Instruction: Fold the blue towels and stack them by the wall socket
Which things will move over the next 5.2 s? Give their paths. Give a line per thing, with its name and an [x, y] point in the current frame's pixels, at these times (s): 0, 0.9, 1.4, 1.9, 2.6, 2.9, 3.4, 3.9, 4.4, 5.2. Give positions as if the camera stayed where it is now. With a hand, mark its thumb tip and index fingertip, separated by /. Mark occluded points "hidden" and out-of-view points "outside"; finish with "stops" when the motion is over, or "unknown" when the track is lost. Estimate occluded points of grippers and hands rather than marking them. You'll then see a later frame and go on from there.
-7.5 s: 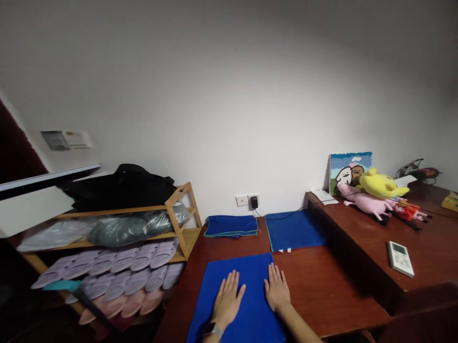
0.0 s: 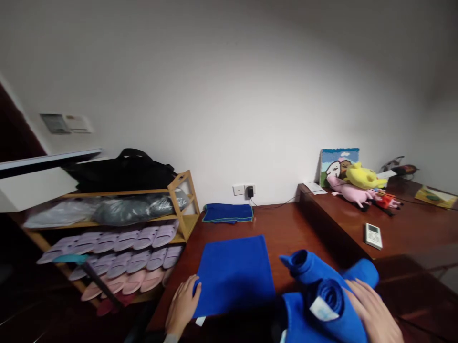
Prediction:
left hand: [199, 283]/[201, 277] [198, 287]/[200, 279] [198, 286]/[199, 279] [208, 268]/[211, 261] [221, 248]/[218, 239] [256, 250]/[254, 239] [221, 249]/[214, 241] [241, 245]/[238, 235] [228, 252]/[222, 243] [241, 250]/[237, 240]
right hand: [346, 331]/[342, 293] [266, 278]/[266, 265] [256, 247]/[261, 238] [261, 246]/[263, 237] [261, 246]/[262, 236] [261, 248]/[264, 238] [260, 245]/[263, 236] [260, 245]/[263, 236] [261, 245]/[263, 236] [261, 251]/[264, 241]

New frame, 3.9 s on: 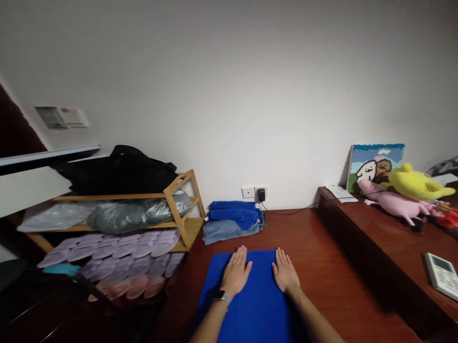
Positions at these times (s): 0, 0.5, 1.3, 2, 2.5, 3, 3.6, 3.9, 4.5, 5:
left hand: [250, 262]/[246, 248] [235, 269]/[228, 255] [250, 269]/[246, 254] [223, 285]/[214, 270] [225, 282]/[216, 267] [269, 293]/[264, 274] [223, 302]/[217, 283] [219, 298]/[214, 284] [263, 309]/[257, 286] [215, 314]/[207, 292]
right hand: [274, 263]/[277, 251] [274, 263]/[277, 250] [274, 271]/[278, 258] [273, 272]/[278, 258] [274, 287]/[279, 270] [275, 287]/[278, 270] [278, 298]/[281, 279] [276, 305]/[279, 285] [277, 305]/[280, 284] [277, 313]/[281, 292]

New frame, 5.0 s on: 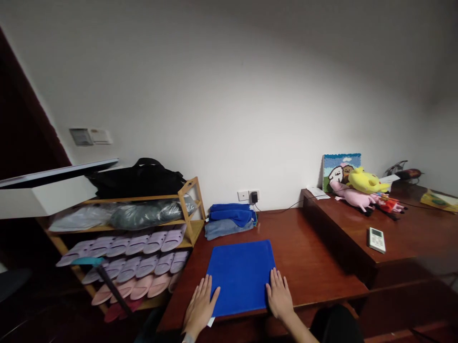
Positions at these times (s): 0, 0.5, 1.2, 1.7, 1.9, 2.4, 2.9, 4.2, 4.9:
left hand: [219, 289]/[211, 275] [233, 280]/[225, 268] [217, 292]/[210, 277] [223, 289]/[215, 274] [263, 287]/[260, 268] [226, 286]/[218, 273] [217, 289]/[212, 276] [223, 275]/[216, 264] [259, 252]/[256, 242]
right hand: [268, 282]/[271, 269] [266, 285]/[271, 271] [269, 286]/[271, 272] [269, 292]/[270, 278] [270, 294]/[270, 279] [270, 295]/[271, 279] [265, 269]/[269, 257] [264, 252]/[266, 243] [264, 250]/[266, 242]

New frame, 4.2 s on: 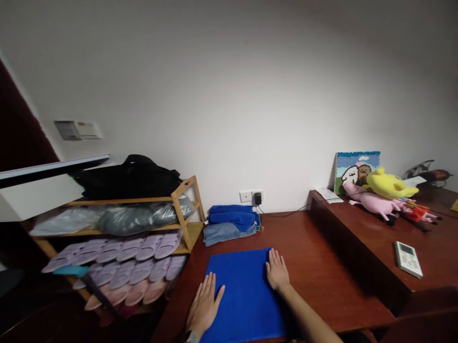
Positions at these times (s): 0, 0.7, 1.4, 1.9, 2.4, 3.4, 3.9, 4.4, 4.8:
left hand: [222, 290]/[214, 274] [262, 264]/[259, 251] [219, 264]/[213, 254] [269, 265]/[266, 253] [231, 277]/[225, 264] [213, 277]/[207, 264] [240, 290]/[232, 276] [216, 296]/[206, 284] [230, 292]/[224, 277]
right hand: [268, 263]/[270, 252] [268, 261]/[270, 250] [267, 260]/[270, 249] [268, 262]/[269, 251] [268, 261]/[270, 250] [268, 277]/[272, 264] [268, 278]/[271, 264] [271, 291]/[274, 275] [272, 302]/[274, 283]

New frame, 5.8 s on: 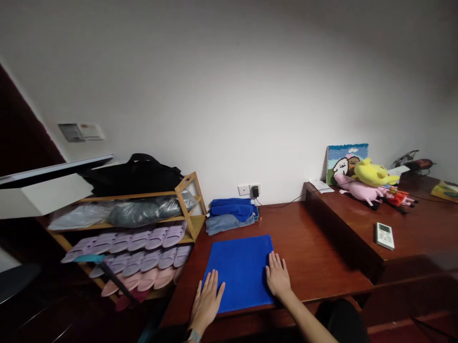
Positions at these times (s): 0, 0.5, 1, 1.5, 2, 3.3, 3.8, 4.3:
left hand: [224, 285]/[218, 271] [252, 267]/[248, 256] [231, 267]/[224, 257] [223, 272]/[216, 260] [268, 251]/[264, 242] [263, 245]/[259, 236] [226, 249]/[221, 242] [191, 275]/[191, 268]
right hand: [268, 267]/[270, 254] [267, 263]/[270, 252] [267, 263]/[270, 252] [266, 248]/[269, 240] [266, 251]/[267, 242] [264, 244]/[266, 236] stops

